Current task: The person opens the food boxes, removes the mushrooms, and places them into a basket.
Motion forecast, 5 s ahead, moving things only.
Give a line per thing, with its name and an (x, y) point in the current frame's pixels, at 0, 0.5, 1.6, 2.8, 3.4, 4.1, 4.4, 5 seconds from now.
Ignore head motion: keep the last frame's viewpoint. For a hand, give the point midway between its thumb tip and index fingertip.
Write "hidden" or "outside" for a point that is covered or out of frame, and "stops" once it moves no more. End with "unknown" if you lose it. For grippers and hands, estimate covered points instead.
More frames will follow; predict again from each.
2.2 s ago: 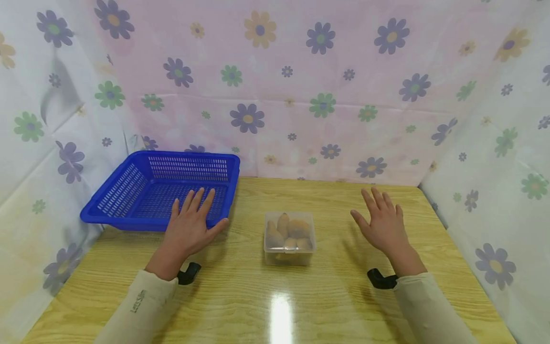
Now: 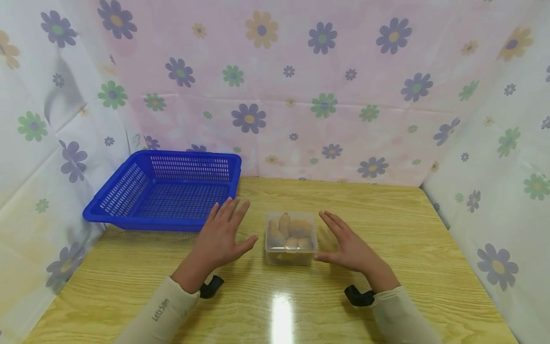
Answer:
left hand: (247, 220) (257, 225) (280, 240) (288, 244) (288, 244) (288, 243) (287, 241) (288, 236)
right hand: (312, 234) (307, 238) (298, 234) (294, 232) stops

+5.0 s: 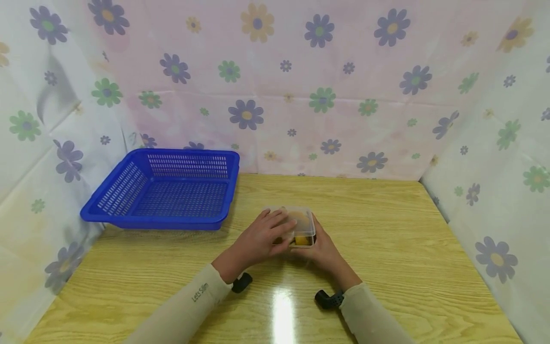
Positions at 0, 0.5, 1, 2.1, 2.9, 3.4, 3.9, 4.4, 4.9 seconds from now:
clear plastic food box lid: (290, 221) (290, 217) (288, 212) (288, 197) (287, 189) stops
left hand: (287, 233) (286, 227) (278, 215) (265, 192) (264, 190) (264, 196) (262, 198) (263, 199) (256, 200)

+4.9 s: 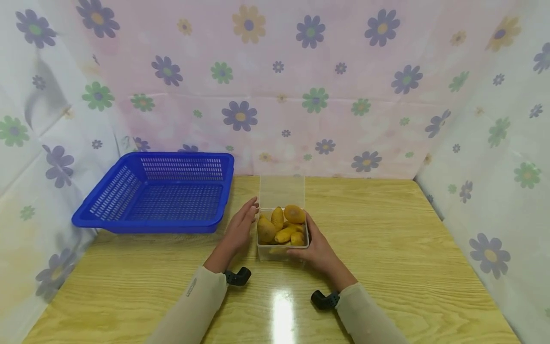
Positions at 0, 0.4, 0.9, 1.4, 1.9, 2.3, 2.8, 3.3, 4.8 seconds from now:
yellow-brown mushroom: (266, 230) (266, 230) (266, 230) (266, 226) (267, 227) (267, 227) (265, 225) (260, 219) (229, 200)
left hand: (251, 201) (250, 200) (261, 215) (265, 226) (266, 229) (267, 229) (265, 225) (258, 216) (225, 199)

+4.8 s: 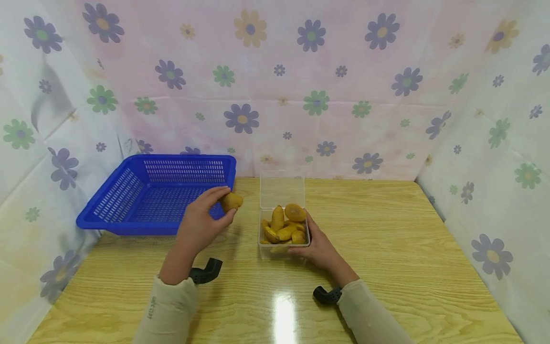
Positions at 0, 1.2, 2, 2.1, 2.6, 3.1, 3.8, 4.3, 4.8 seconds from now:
yellow-brown mushroom: (231, 202) (192, 195) (175, 200) (174, 201) (170, 204) (171, 207) (188, 213) stops
left hand: (227, 201) (188, 193) (173, 196) (172, 197) (169, 201) (169, 205) (170, 204) (181, 200) (200, 199)

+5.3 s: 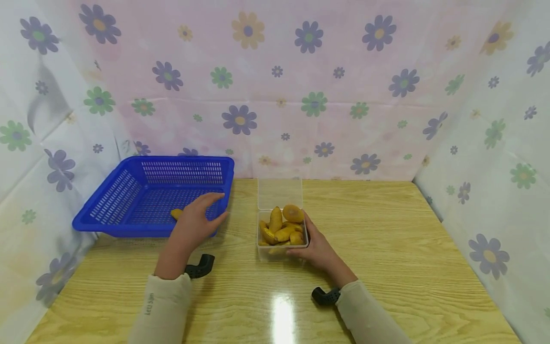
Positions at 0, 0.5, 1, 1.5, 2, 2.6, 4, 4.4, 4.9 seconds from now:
left hand: (220, 205) (239, 209) (261, 208) (276, 211) (287, 213) (293, 215) (293, 209) (290, 208) (282, 206)

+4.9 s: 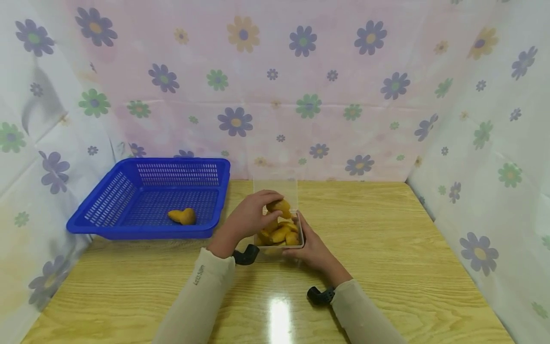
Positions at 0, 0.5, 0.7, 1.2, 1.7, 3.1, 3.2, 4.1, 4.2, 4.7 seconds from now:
yellow-brown mushroom: (281, 208) (270, 207) (266, 205) (252, 200) (236, 197) (196, 193) (195, 193) (182, 205) (181, 205) (179, 212)
left hand: (277, 206) (265, 205) (261, 203) (247, 197) (229, 194) (185, 186) (183, 187) (176, 197) (176, 198) (175, 206)

